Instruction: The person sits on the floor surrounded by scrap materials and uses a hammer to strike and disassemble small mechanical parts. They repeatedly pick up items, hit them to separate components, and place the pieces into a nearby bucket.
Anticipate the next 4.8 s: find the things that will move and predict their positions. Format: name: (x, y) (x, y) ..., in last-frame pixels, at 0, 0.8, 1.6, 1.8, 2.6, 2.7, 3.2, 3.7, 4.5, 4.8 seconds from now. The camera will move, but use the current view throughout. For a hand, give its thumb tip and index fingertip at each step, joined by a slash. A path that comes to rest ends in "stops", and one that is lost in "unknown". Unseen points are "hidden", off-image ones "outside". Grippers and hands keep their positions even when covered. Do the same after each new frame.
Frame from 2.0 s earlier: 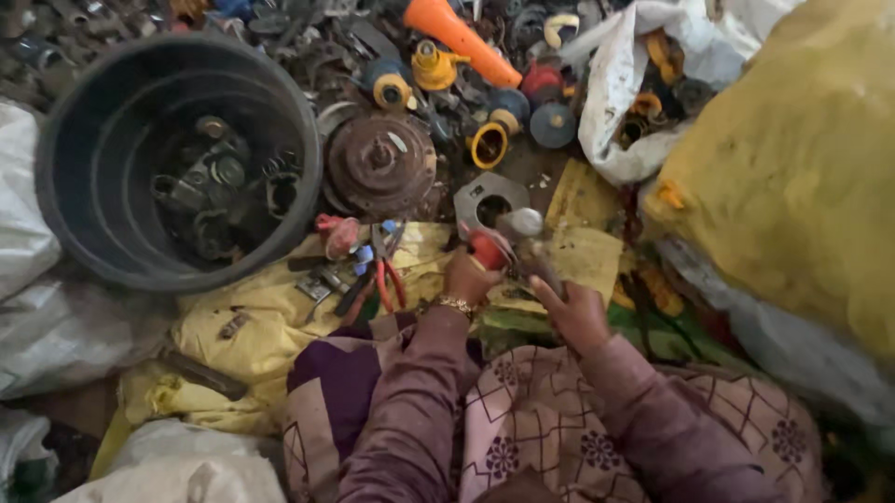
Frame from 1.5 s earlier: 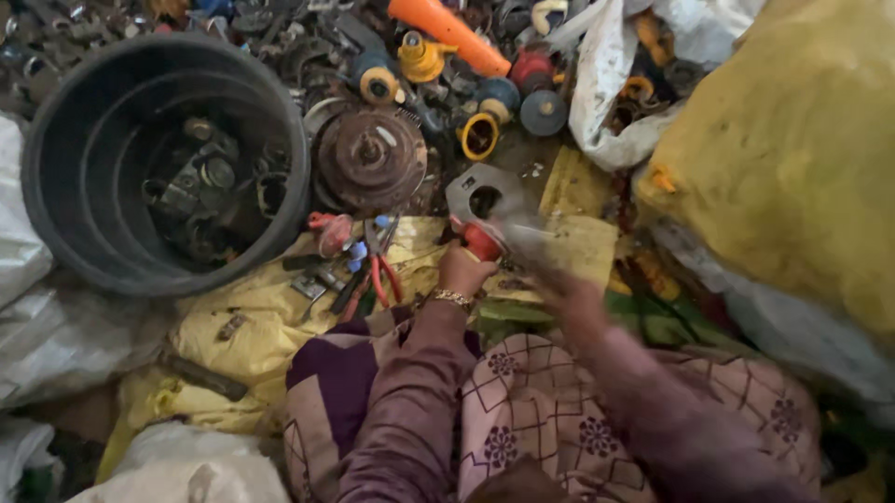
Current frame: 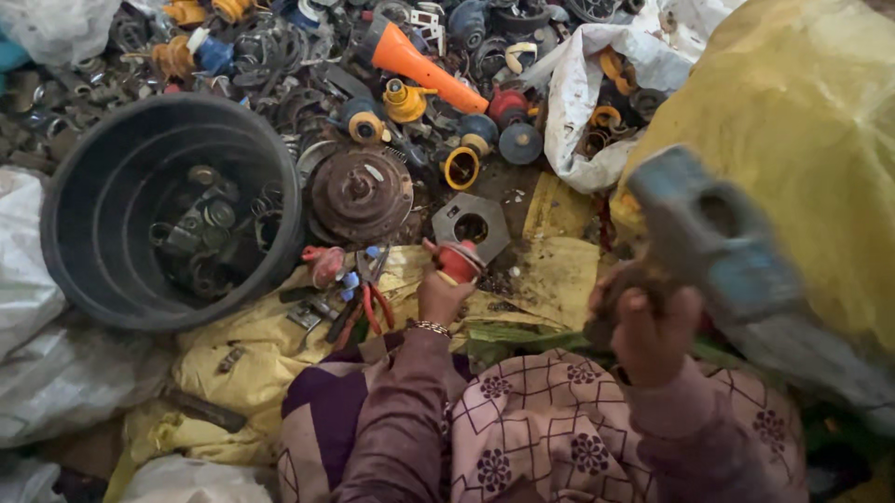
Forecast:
steel hammer with wooden handle: (692, 249) (499, 251) (517, 236) (515, 256) (489, 270) (503, 256) (485, 262) (487, 262) (506, 243) (559, 251)
red gas regulator body: (456, 261) (464, 262) (455, 265) (455, 265) (449, 275) (449, 265) (449, 263) (450, 261) (449, 265) (443, 278)
round red regulator cover: (468, 253) (476, 254) (461, 254) (462, 255) (458, 265) (460, 253) hidden hidden (487, 208) (487, 208)
left hand: (471, 283)/(442, 258) (479, 278)/(454, 267) (460, 278)/(462, 289) (456, 277)/(462, 289) (449, 285)/(453, 296) (446, 282)/(449, 289) (455, 271)/(457, 287) (456, 273)/(459, 285) (453, 278)/(452, 288) (456, 300)/(444, 288)
right hand: (638, 301)/(620, 282) (512, 289)/(527, 302) (535, 280)/(544, 290) (520, 290)/(529, 277) (504, 299)/(527, 302) (517, 290)/(535, 293) (501, 293)/(527, 295) (506, 296)/(528, 293) (512, 275)/(521, 294) (553, 279)/(557, 299)

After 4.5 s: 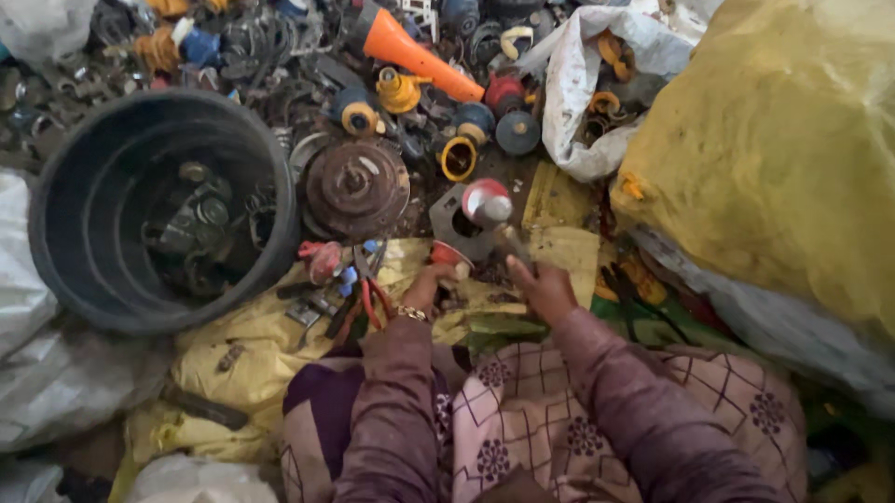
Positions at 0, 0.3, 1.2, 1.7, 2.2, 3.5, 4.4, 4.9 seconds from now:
steel hammer with wooden handle: (506, 235) (559, 239) (577, 292) (557, 271) stops
red gas regulator body: (447, 257) (442, 269) hidden hidden hidden (493, 298) (505, 292) (505, 292)
round red regulator cover: (482, 198) (482, 198) (485, 192) (267, 365) outside stops
left hand: (453, 270)/(452, 280) (456, 292)/(444, 280) (507, 202)/(475, 173) (332, 445)/(208, 429) outside (493, 336)/(490, 282) (483, 271)/(506, 268) (481, 270)/(506, 272)
right hand: (512, 265)/(521, 284) (553, 269)/(557, 289) (547, 273)/(554, 261) (558, 253)/(559, 242) (561, 250)/(562, 236) (534, 276)/(534, 263) (518, 300)/(515, 279) (516, 321)/(514, 302)

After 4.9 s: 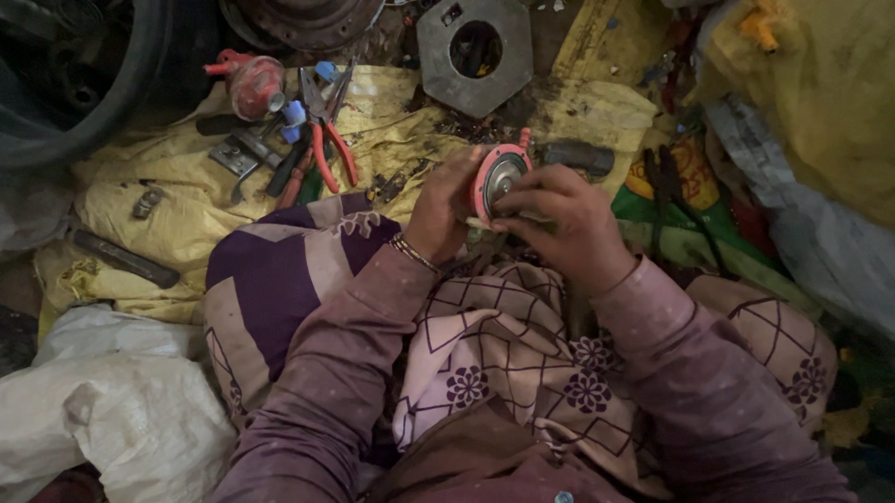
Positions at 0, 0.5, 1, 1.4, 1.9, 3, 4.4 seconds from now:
red gas regulator body: (495, 184) (495, 185) (502, 191) (503, 192) (495, 186) (455, 146) (544, 174)
round metal diaphragm disc: (506, 183) (507, 183) (513, 190) (512, 190) (513, 186) hidden (56, 83)
left hand: (466, 147)/(502, 154) (473, 149)/(503, 158) (479, 156)/(513, 166) (481, 157)/(511, 163) (471, 154)/(503, 159) (427, 123)/(446, 129) (446, 137)/(431, 160)
right hand: (501, 231)/(503, 205) (503, 218)/(507, 200) (502, 232)/(507, 210) (507, 223)/(509, 203) (514, 216)/(521, 197) (528, 215)/(529, 156) (585, 155)/(537, 140)

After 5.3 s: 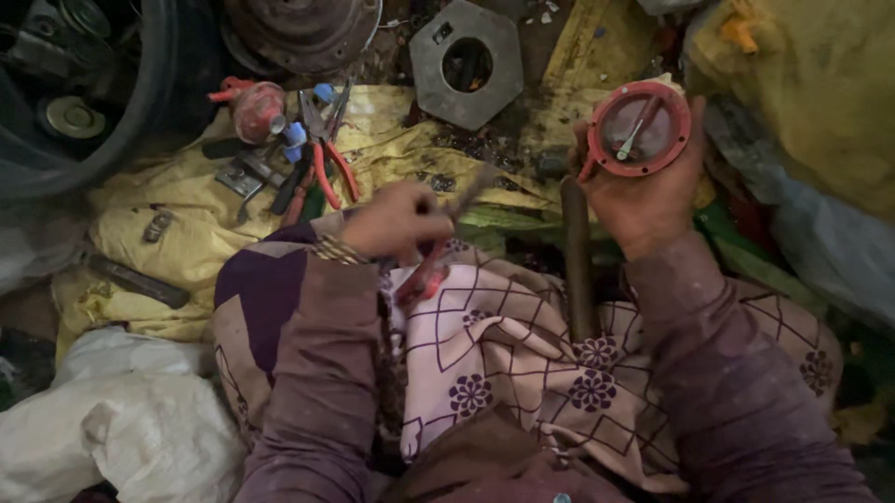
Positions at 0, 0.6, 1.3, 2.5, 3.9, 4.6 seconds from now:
steel hammer with wooden handle: (575, 217) (575, 217) (575, 217) (573, 222) (567, 192) (548, 223)
red gas regulator body: (639, 129) (619, 130) (595, 127) (440, 113) (454, 112) (449, 107)
long-nose pliers with worn red handles: (445, 235) (496, 198) (533, 186) (425, 176) (435, 170) (436, 168)
left hand: (442, 226)/(432, 218) (472, 252)/(509, 207) (528, 230)/(502, 191) (431, 211)/(435, 205) (436, 209)/(432, 204) (446, 209)/(430, 193)
right hand: (703, 105)/(626, 99) (682, 100)/(627, 84) (638, 113)/(620, 92) (565, 186)/(555, 191) (543, 178)/(565, 168) (558, 202)/(595, 187)

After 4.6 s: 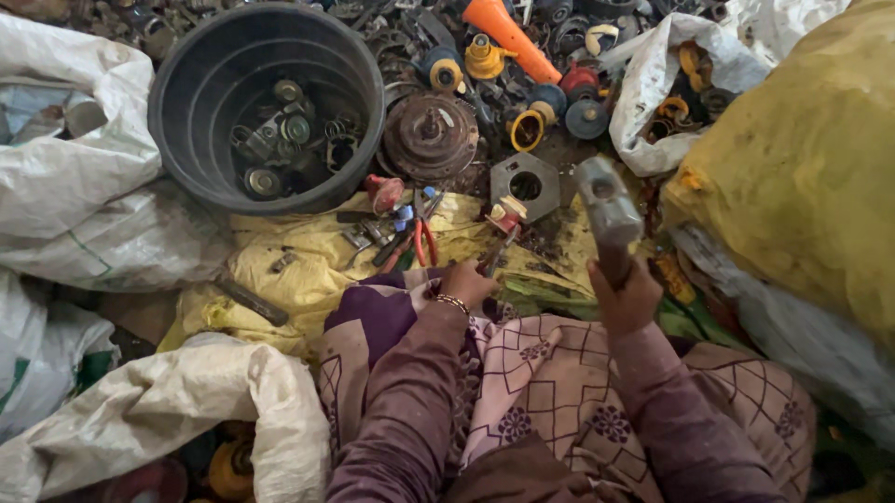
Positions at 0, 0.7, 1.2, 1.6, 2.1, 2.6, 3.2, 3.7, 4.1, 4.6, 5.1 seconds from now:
steel hammer with wooden handle: (610, 217) (561, 221) (536, 232) (724, 211) (537, 220) (518, 225) (541, 221) (662, 161) (528, 226) (607, 234) (615, 267)
red gas regulator body: (508, 215) (506, 218) (496, 212) (505, 216) (499, 223) (498, 224) (499, 223) (496, 217) (501, 233) (500, 225) (513, 231)
long-nose pliers with worn red handles: (492, 256) (492, 259) (483, 253) (488, 254) (486, 258) (482, 255) (484, 256) (478, 254) (479, 264) (480, 262) (474, 255)
left hand: (497, 285)/(484, 275) (488, 285)/(484, 272) (488, 280)/(474, 263) (485, 289)/(476, 280) (487, 286)/(479, 278) (478, 282)/(472, 274) (476, 291)/(469, 282) (469, 286)/(460, 281) (468, 291)/(465, 276) (485, 289)/(475, 269) (460, 260)/(463, 255)
right hand: (590, 267)/(614, 263) (564, 267)/(581, 260) (549, 279)/(570, 279) (614, 239)/(645, 215) (555, 262)/(575, 253) (543, 272)/(556, 265) (549, 257)/(568, 239) (599, 217)/(611, 209) (538, 265)/(557, 261) (597, 281)/(594, 296) (594, 258)/(592, 265)

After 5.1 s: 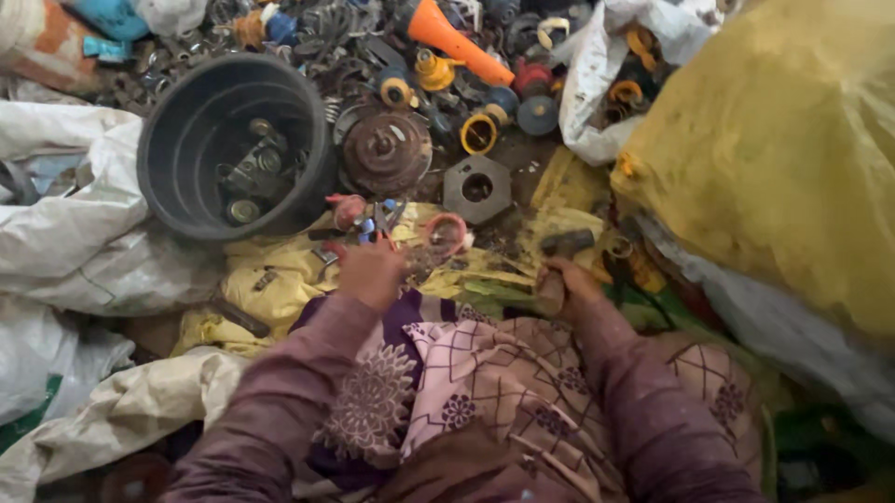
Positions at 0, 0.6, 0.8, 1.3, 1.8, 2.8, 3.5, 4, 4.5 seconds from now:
steel hammer with wooden handle: (559, 260) (557, 261) (558, 260) (564, 260) (565, 260) (557, 261) (526, 195) (514, 202) (563, 224)
red gas regulator body: (446, 233) (426, 160) (459, 217) (456, 238) (464, 230) (467, 240) (467, 239) (465, 242) (462, 227)
long-nose pliers with worn red handles: (410, 260) (407, 214) (430, 245) (423, 270) (431, 243) (432, 239) (432, 241) (432, 242) (431, 234)
left hand: (395, 266)/(399, 260) (395, 238)/(396, 210) (419, 265)/(418, 253) (414, 298)/(420, 269) (412, 254)/(411, 246) (409, 229)/(406, 228) (408, 228)/(406, 228) (409, 241)/(408, 240) (407, 237)/(406, 239)
right hand: (546, 253)/(544, 260) (543, 254)/(542, 262) (545, 255)/(544, 261) (555, 254)/(553, 259) (553, 257)/(556, 264) (543, 259)/(541, 267) (520, 261)/(534, 235) (519, 253)/(535, 262) (542, 262)/(553, 257)

